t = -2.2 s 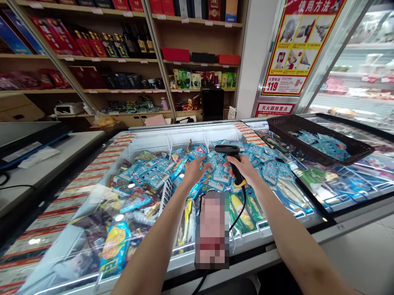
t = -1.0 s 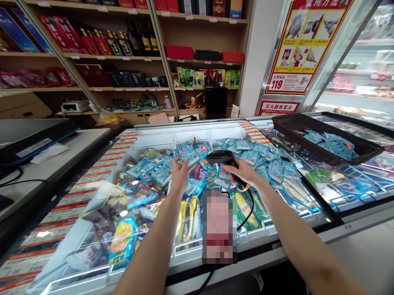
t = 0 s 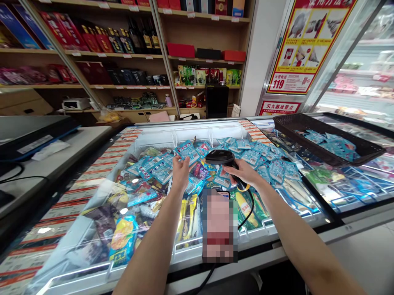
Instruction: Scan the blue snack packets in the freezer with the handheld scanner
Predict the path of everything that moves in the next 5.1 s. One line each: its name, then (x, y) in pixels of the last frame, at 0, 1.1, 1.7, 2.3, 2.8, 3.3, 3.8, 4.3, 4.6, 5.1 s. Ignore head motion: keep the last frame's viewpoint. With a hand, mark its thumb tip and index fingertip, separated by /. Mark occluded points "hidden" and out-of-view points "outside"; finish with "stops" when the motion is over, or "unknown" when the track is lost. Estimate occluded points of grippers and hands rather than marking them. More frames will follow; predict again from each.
black and yellow handheld barcode scanner: (229, 164) (244, 156) (243, 156) (242, 156) (235, 161) stops
blue snack packet: (188, 153) (155, 163) hidden hidden hidden hidden hidden hidden hidden hidden
blue snack packet: hidden (225, 167) (222, 166) (208, 158) (192, 150) (189, 149) (189, 150) (173, 160) hidden hidden
left hand: (190, 158)/(184, 158) (173, 165)/(168, 155) (227, 171)/(221, 164) (209, 163)/(202, 162) (195, 158)/(191, 158) (192, 157)/(188, 158) (193, 157)/(189, 157) (169, 161)/(164, 154) (191, 165)/(185, 159) (215, 172)/(208, 163)
right hand: (225, 169)/(225, 172) (239, 153)/(237, 155) (238, 153)/(235, 156) (238, 154)/(236, 156) (232, 162)/(230, 163) (229, 165)/(228, 167) (229, 165)/(227, 168) (230, 163)/(228, 165) stops

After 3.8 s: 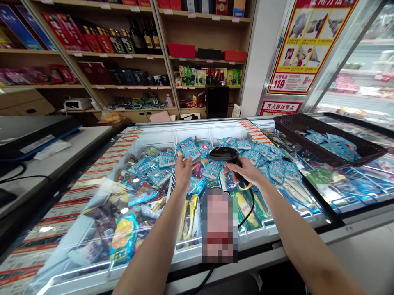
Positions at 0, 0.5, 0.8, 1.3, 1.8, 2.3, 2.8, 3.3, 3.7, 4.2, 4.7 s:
black and yellow handheld barcode scanner: (233, 162) (234, 162) (235, 161) (234, 161) (234, 162) (233, 164) (232, 164) (233, 162) (234, 161) (242, 158) (244, 155)
blue snack packet: (189, 150) (173, 160) hidden hidden hidden hidden hidden hidden hidden hidden hidden
blue snack packet: (212, 170) (212, 170) (212, 170) (212, 168) (190, 156) (187, 156) (187, 156) (182, 155) (162, 166) hidden hidden
left hand: (193, 157)/(189, 157) (170, 161)/(165, 154) (191, 165)/(186, 159) (216, 172)/(209, 163) (190, 159)/(183, 160) (186, 159)/(180, 159) (186, 159)/(179, 159) (182, 158)/(176, 156) (171, 161)/(164, 153) (178, 166)/(185, 159) (208, 157)/(207, 152)
right hand: (229, 165)/(227, 168) (230, 163)/(228, 166) (231, 163)/(229, 164) (231, 163)/(229, 164) (230, 164)/(228, 166) (228, 167)/(227, 167) (228, 168)/(227, 169) (229, 165)/(228, 166) (230, 163)/(229, 165) (237, 154)/(236, 158) (239, 153)/(237, 158)

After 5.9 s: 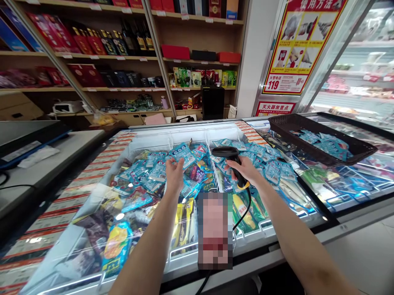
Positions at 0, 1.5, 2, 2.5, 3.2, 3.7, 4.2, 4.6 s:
black and yellow handheld barcode scanner: (233, 161) (223, 164) (218, 164) (219, 164) (226, 154) (231, 152) (230, 153) (223, 161)
blue snack packet: (183, 155) (186, 157) (185, 156) (185, 156) (175, 157) (176, 164) (176, 164) hidden
blue snack packet: hidden hidden hidden hidden hidden (216, 156) (212, 155) (186, 153)
right hand: (229, 162)/(228, 164) (220, 164)/(218, 166) (215, 165)/(214, 167) (215, 167)/(214, 168) (225, 151)/(218, 153) (232, 148)/(223, 149) (231, 149)/(222, 152) (221, 161)/(218, 162)

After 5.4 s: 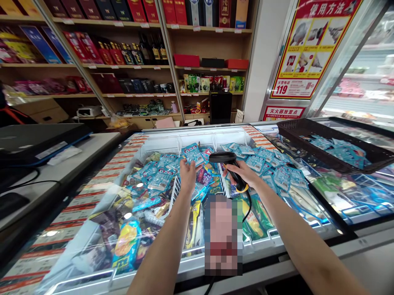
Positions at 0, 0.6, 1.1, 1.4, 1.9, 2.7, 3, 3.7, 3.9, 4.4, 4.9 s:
black and yellow handheld barcode scanner: (231, 166) (235, 163) (242, 157) (242, 157) (247, 155) (243, 158) (243, 158) (236, 165) (233, 167) (233, 166) (242, 158)
blue snack packet: (193, 155) (193, 155) (187, 160) (184, 161) stops
blue snack packet: hidden hidden hidden (231, 171) (231, 171) (204, 161) (199, 161) (198, 160) (200, 160) (199, 159) (164, 166)
left hand: (194, 161)/(191, 160) (192, 161)/(190, 158) (200, 163)/(197, 155) (223, 169)/(222, 172) (226, 174)/(224, 176) (213, 165)/(192, 153) (206, 166)/(193, 157) (202, 167)/(197, 159) (203, 167)/(198, 158) (203, 166)/(198, 157) (175, 165)/(160, 154)
right hand: (228, 167)/(225, 169) (234, 161)/(229, 165) (243, 154)/(235, 157) (243, 154)/(234, 156) (249, 151)/(240, 153) (244, 155)/(236, 157) (243, 155)/(236, 157) (235, 164)/(231, 167) (232, 167)/(228, 170) (232, 167)/(228, 168) (242, 156)/(235, 158)

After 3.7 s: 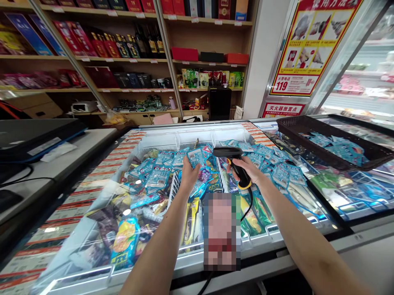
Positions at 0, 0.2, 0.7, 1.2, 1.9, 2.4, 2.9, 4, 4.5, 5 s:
black and yellow handheld barcode scanner: (235, 162) (232, 164) (232, 163) (241, 156) (248, 152) (258, 150) (261, 151) (243, 161) (234, 162) (231, 163)
blue snack packet: (196, 157) (198, 157) (198, 156) (161, 163) hidden hidden hidden hidden hidden hidden
blue snack packet: hidden hidden hidden hidden hidden hidden (235, 149) (210, 157) (200, 158) (193, 156)
left hand: (200, 164)/(195, 156) (202, 164)/(196, 155) (201, 163)/(196, 154) (173, 162)/(157, 151) (200, 166)/(202, 160) (214, 166)/(215, 159) (243, 145)/(240, 138) (216, 164)/(205, 149) (195, 161)/(194, 155) (191, 161)/(188, 155)
right hand: (234, 161)/(229, 164) (231, 165)/(227, 167) (231, 164)/(227, 166) (241, 153)/(233, 155) (249, 148)/(241, 150) (259, 146)/(252, 148) (262, 145)/(256, 149) (239, 156)/(236, 163) (229, 161)/(227, 163) (227, 162)/(224, 165)

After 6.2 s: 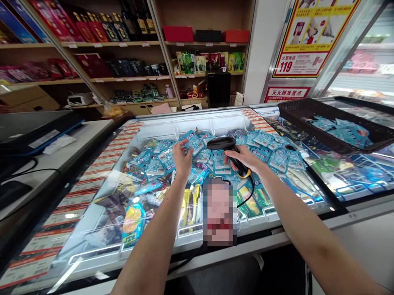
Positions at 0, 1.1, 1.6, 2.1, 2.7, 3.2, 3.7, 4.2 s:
blue snack packet: (193, 143) (174, 153) hidden hidden hidden hidden hidden hidden
blue snack packet: hidden (201, 154) (197, 153) (190, 145) (184, 147) (184, 147) (182, 147) (171, 144)
left hand: (192, 149)/(187, 141) (186, 155)/(183, 148) (201, 158)/(191, 148) (190, 151)/(189, 151) (184, 150)/(180, 157) (184, 150)/(182, 154) (183, 150)/(180, 156) (171, 149)/(168, 147)
right hand: (227, 152)/(225, 155) (229, 151)/(225, 155) (228, 150)/(224, 154) (234, 145)/(228, 149) (230, 150)/(225, 153) (226, 155)/(223, 157) (226, 155)/(223, 159) (232, 149)/(229, 152)

